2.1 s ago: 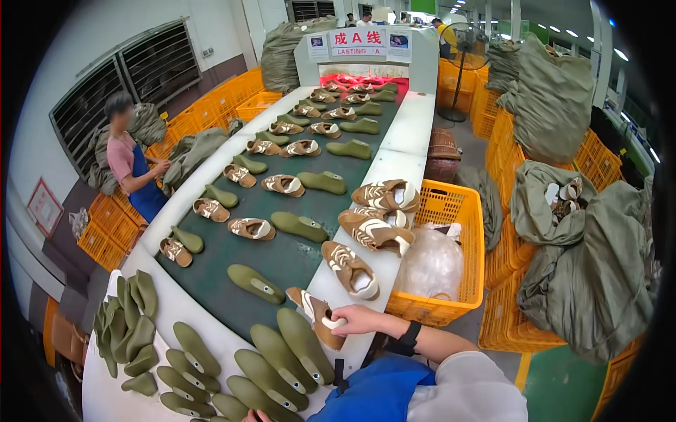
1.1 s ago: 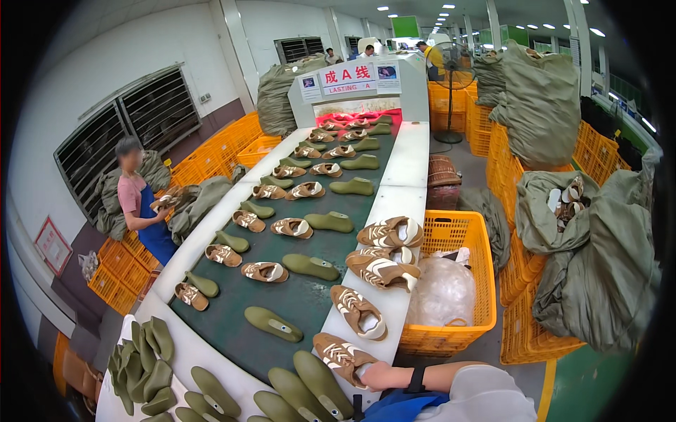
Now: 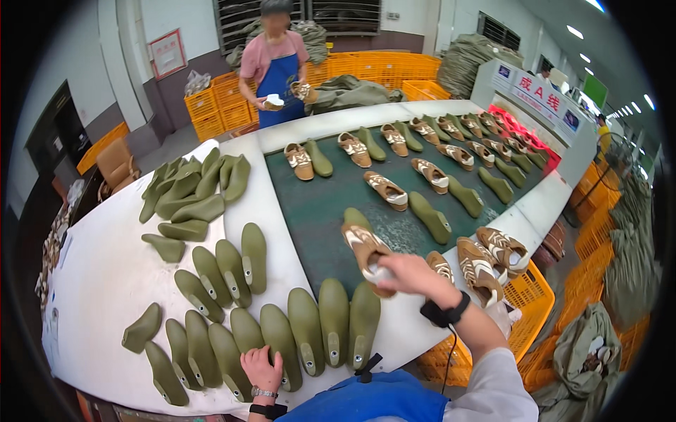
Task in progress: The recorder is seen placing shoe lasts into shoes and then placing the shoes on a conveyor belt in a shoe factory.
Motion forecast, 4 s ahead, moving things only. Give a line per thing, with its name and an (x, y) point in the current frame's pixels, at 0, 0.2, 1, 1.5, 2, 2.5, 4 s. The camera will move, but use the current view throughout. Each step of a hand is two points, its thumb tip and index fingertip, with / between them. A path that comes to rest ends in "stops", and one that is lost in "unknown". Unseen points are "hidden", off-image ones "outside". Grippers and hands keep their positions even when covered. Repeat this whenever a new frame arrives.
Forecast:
brown and white sneaker upper: (369, 256) (338, 230) (347, 208) stops
brown and white sneaker upper: hidden hidden hidden (257, 215) (257, 215) (257, 215) (247, 202)
left hand: (277, 355)/(267, 349) (280, 356)/(270, 349) (269, 354)/(261, 349) (269, 349)/(263, 344) (274, 351)/(266, 344) (286, 350)/(278, 343) (221, 215)/(220, 217)
right hand: (382, 284)/(380, 268) (344, 246)/(343, 234) (334, 318)/(323, 310) (340, 338)/(335, 329) (342, 337)/(339, 331) (359, 338)/(358, 328) (352, 350)/(350, 341)

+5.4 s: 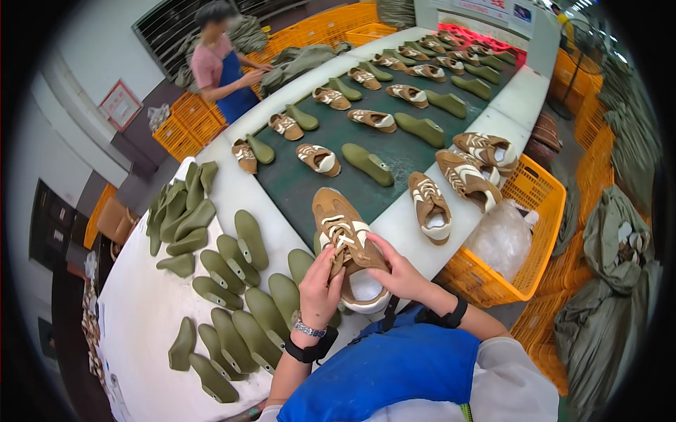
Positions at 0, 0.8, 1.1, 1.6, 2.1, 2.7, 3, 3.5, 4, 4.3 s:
brown and white sneaker upper: (346, 248) (321, 287) (322, 283) (265, 307) (274, 303) (285, 240) (295, 201) (284, 185) stops
green shoe last: (361, 248) (361, 248) (361, 248) (360, 252) (325, 207) (331, 194) stops
left hand: (341, 270)/(332, 249) (314, 291)/(289, 264) (307, 291)/(290, 268) (248, 322)/(244, 309) (259, 319)/(254, 308) (281, 269)/(267, 254) (310, 321)/(296, 308) (304, 324)/(290, 313) (289, 320)/(277, 316) (287, 319)/(275, 316)
right hand: (368, 271)/(366, 235) (327, 280)/(323, 283) (341, 286)/(332, 284) (371, 295)/(366, 289) (345, 231)/(342, 232) (314, 267)/(304, 257) (304, 213)/(297, 208) (301, 226)/(288, 221) unknown

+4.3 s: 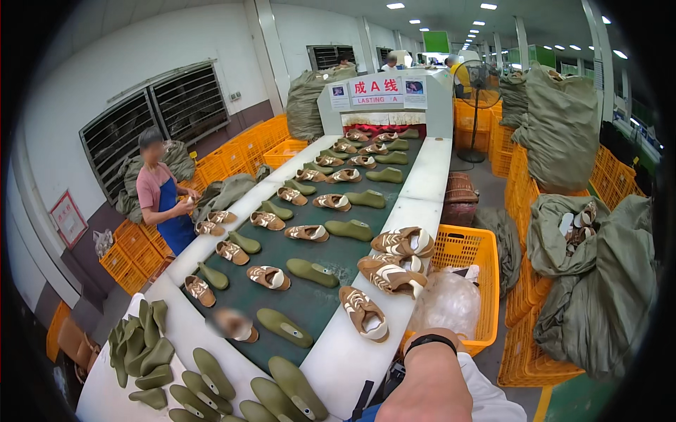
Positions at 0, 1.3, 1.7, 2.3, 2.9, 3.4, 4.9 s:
brown and white sneaker upper: hidden (157, 364) (157, 364) (157, 364) (174, 349) (170, 336) (338, 347)
brown and white sneaker upper: hidden hidden hidden hidden (161, 220) (161, 220) (189, 347)
left hand: outside outside outside outside (196, 354)/(187, 343) (176, 353)/(175, 351) (175, 374)/(162, 365)

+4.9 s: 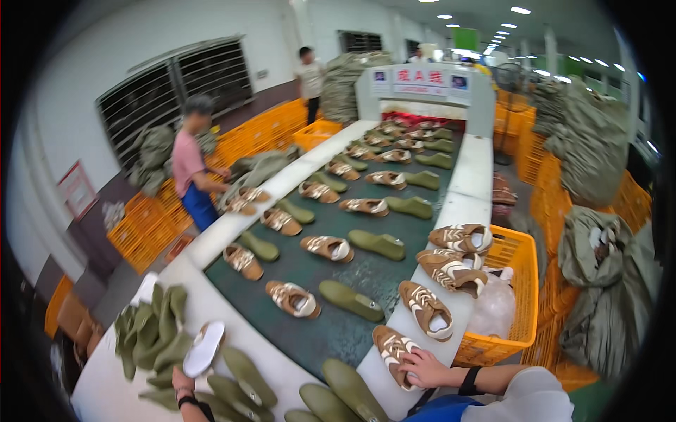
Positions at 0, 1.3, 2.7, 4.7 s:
green shoe last: (354, 390) (354, 390) (304, 356) (315, 331)
brown and white sneaker upper: (397, 356) (401, 369) stops
brown and white sneaker upper: (203, 349) (411, 420) outside (350, 410)
left hand: (188, 381)/(172, 370) outside outside outside
right hand: (408, 378)/(398, 370) (411, 396)/(398, 396) (330, 364)/(312, 352) (372, 417)/(376, 411)

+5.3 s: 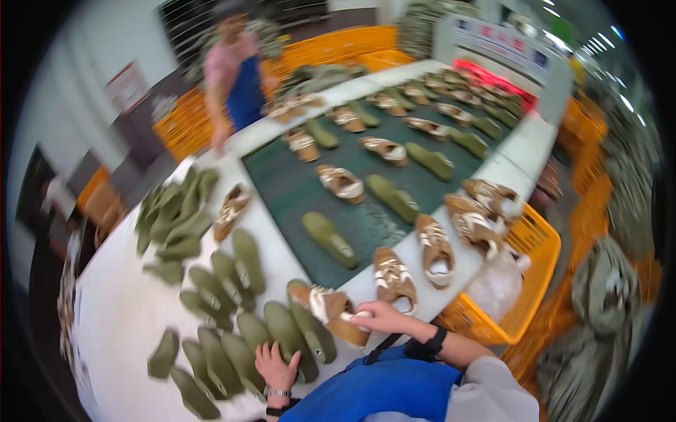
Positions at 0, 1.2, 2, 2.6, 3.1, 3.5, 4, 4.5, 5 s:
brown and white sneaker upper: (394, 281) (394, 281) (394, 281) (394, 281) (394, 281) (394, 281) (409, 303) (347, 295) (354, 294)
brown and white sneaker upper: (330, 311) (286, 214) (289, 196) stops
brown and white sneaker upper: (231, 212) (231, 212) (224, 225) (257, 234) (371, 251) (391, 266) (396, 263) (391, 279) (391, 275)
left hand: (298, 355)/(276, 344) (298, 361)/(278, 353) (300, 358)/(278, 352) (298, 356)/(280, 352) (294, 353)/(275, 345) (376, 345)/(381, 326) (406, 334)/(411, 326) (354, 324)/(360, 313) (340, 346)/(339, 330)
right hand: (351, 321)/(355, 320) (288, 226)/(281, 219) (249, 223)/(249, 221) (259, 225)/(277, 222) (396, 279)/(384, 260) (401, 291)/(395, 281) (415, 270)/(404, 259) (414, 309)/(410, 299) (395, 309)/(389, 302)

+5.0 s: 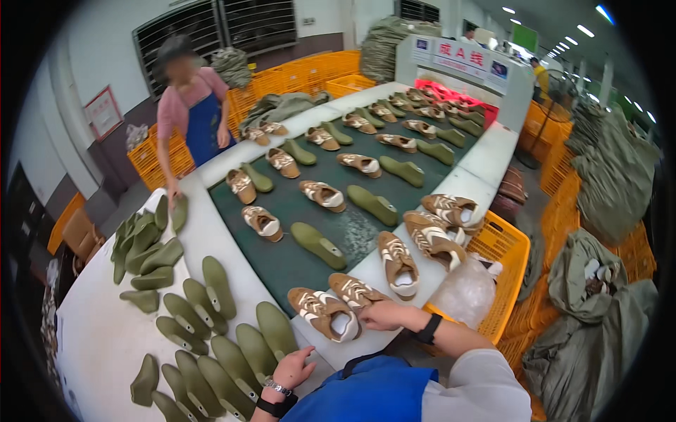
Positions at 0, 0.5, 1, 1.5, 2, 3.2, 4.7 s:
brown and white sneaker upper: (359, 294) (367, 301) (367, 301) (367, 301) (367, 301) (367, 300) (324, 299)
left hand: (312, 364)/(311, 348) (283, 351)/(279, 332) (318, 357)/(318, 341) (293, 361)/(287, 347) (295, 360)/(287, 346) (295, 361)/(287, 347) (300, 344)/(295, 338)
right hand: (365, 327)/(360, 321) (370, 331)/(365, 321) (359, 342)/(353, 331) (352, 330)/(347, 320) (354, 332)/(344, 317) (392, 330)/(387, 326) (340, 295)/(334, 284)

